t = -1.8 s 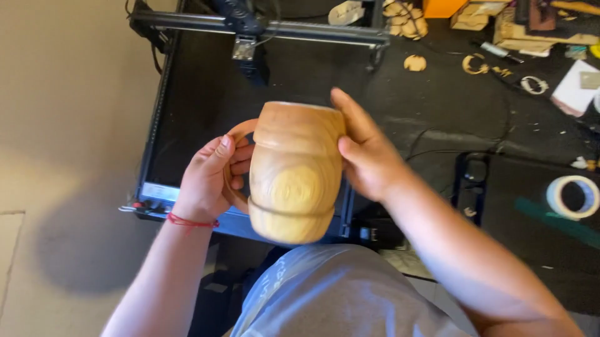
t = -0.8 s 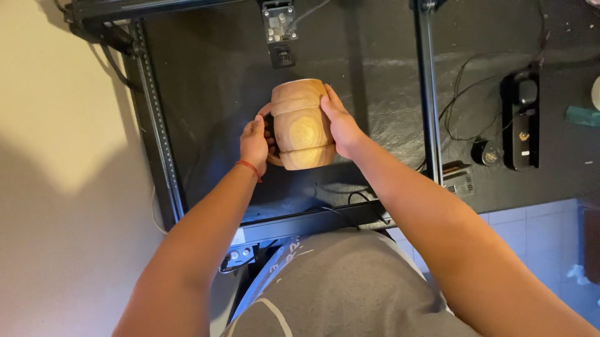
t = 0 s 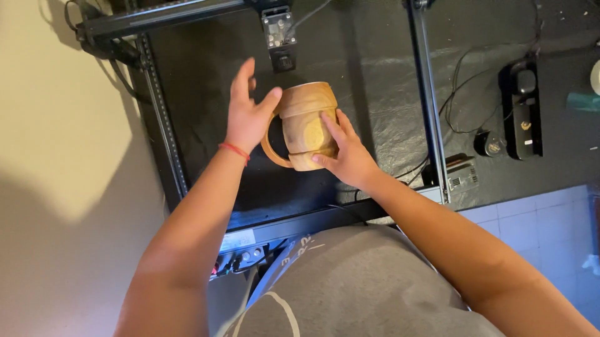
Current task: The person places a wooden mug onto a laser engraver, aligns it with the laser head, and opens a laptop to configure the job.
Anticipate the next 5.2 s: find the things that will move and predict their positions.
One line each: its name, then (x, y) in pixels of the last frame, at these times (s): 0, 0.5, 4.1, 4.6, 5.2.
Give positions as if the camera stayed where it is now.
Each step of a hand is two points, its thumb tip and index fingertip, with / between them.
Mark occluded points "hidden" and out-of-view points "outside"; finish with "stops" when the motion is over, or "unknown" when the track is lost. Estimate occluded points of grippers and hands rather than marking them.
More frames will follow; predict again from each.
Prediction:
wooden barrel mug: (308, 126) (304, 122) (300, 131) (300, 131) (295, 130)
thin beige tape roll: hidden hidden hidden (409, 176) (228, 155)
left hand: (277, 91)/(252, 62) (325, 158)/(320, 129) (369, 269)/(345, 253) (408, 236)/(397, 177) (232, 176)/(230, 179)

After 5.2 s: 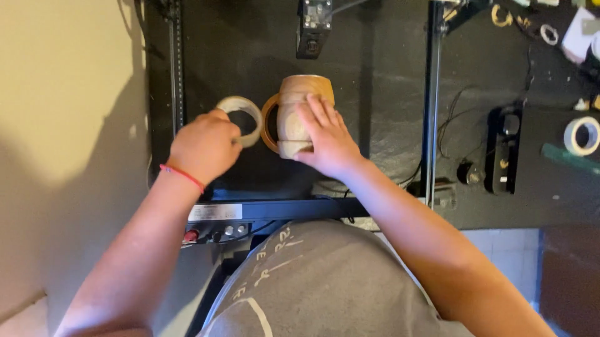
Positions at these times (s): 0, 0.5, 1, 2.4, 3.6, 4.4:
thin beige tape roll: (238, 122) (244, 125) (250, 123) (263, 125) (263, 127) hidden
left hand: (237, 143)/(234, 146) (238, 141)/(232, 140) (244, 141)/(239, 141) (254, 152)/(254, 144) (250, 149)/(253, 145) (277, 136)/(280, 117)
right hand: (298, 160)/(297, 110) (313, 159)/(326, 103) (321, 163)/(332, 104) (322, 167)/(332, 110) (321, 168)/(336, 109) (326, 169)/(336, 112)

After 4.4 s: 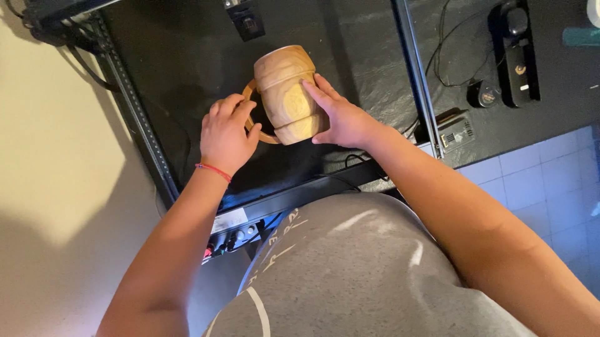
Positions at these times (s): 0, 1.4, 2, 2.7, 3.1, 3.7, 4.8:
wooden barrel mug: (291, 95) (298, 92) (297, 90) (341, 36) (309, 77) (291, 109) (298, 105)
notched plywood disc: hidden hidden (344, 127) (326, 92) (309, 147) stops
left hand: (256, 127)/(252, 107) (314, 88)/(296, 68) (311, 90)/(296, 63) (340, 25)/(323, 15) (327, 78)/(314, 47) (305, 100)/(290, 77) (315, 95)/(295, 75)

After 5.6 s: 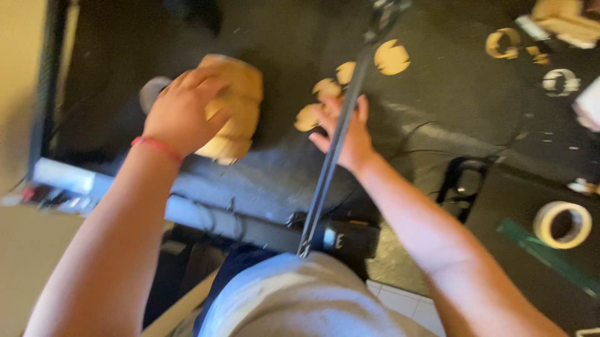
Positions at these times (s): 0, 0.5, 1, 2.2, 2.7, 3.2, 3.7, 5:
wooden barrel mug: (230, 108) (227, 109) (227, 109) (227, 109) (227, 109) (223, 109) (219, 108) (215, 106)
bunch of notched plywood discs: (323, 101) (332, 122) stops
notched plywood disc: hidden hidden (396, 168) (217, 165) (207, 161) (205, 161) (211, 161) (209, 160)
left hand: (227, 114)/(226, 83) (175, 170)/(179, 155) (208, 198)/(216, 179) (221, 179)/(207, 157) (224, 177)/(200, 150) (219, 176)/(206, 157) (215, 170)/(214, 157) (166, 230)/(173, 226)
right hand: (313, 138)/(313, 110) (328, 130)/(329, 133) (412, 175)/(405, 173) (241, 173)/(242, 176) (233, 138)/(235, 128) (203, 114)/(205, 78) (204, 112)/(204, 78) (215, 106)/(205, 78)

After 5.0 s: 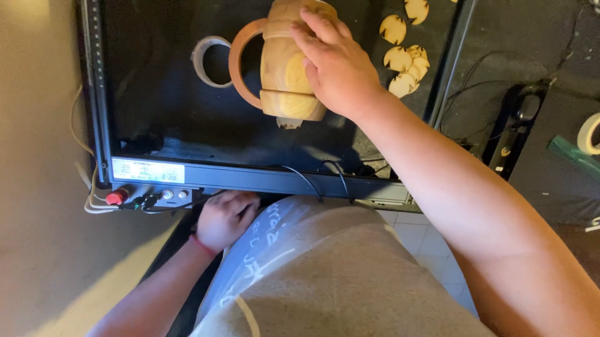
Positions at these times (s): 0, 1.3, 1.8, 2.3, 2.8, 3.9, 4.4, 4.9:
thin beige tape roll: (215, 62) (212, 68) (215, 66) (216, 68) hidden (215, 49) stops
left hand: (257, 206)/(259, 202) (206, 107)/(188, 40) (215, 95)/(198, 39) (215, 96)/(199, 33) (246, 124)/(233, 40) (262, 120)/(258, 49) (265, 121)/(256, 51) (263, 126)/(257, 51)
right hand: (308, 60)/(293, 26) (435, 213)/(427, 205) (377, 289)/(374, 282) (382, 282)/(381, 272) (374, 283)/(375, 274) (399, 236)/(397, 227) (394, 235)/(392, 228) (392, 241)/(392, 231)

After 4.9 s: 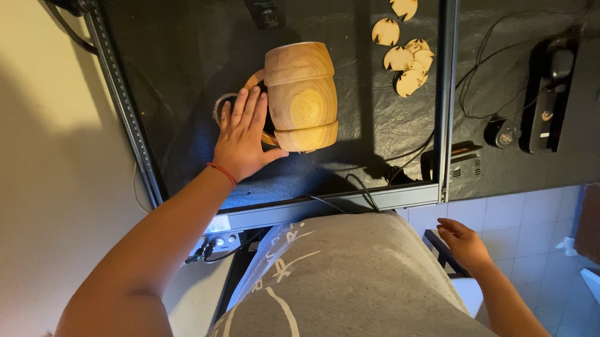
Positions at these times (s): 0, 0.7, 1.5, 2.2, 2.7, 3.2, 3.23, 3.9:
laser head on gantry rail: (265, 12) (260, 4) (234, 114) (275, 132) (284, 118) (270, 134) (270, 134) (272, 129)
left hand: (286, 157)/(265, 95) (268, 11)/outside (228, 133)/(225, 94) (255, 146)/(257, 116) (274, 153)/(265, 95) (283, 154)/(285, 160) (282, 154)/(286, 160) (272, 153)/(286, 166)
right hand: (441, 231)/(440, 221) (440, 220)/(436, 211) (435, 223)/(432, 214) (433, 216)/(435, 229) (434, 206)/(434, 213) (435, 214)/(435, 224) stops

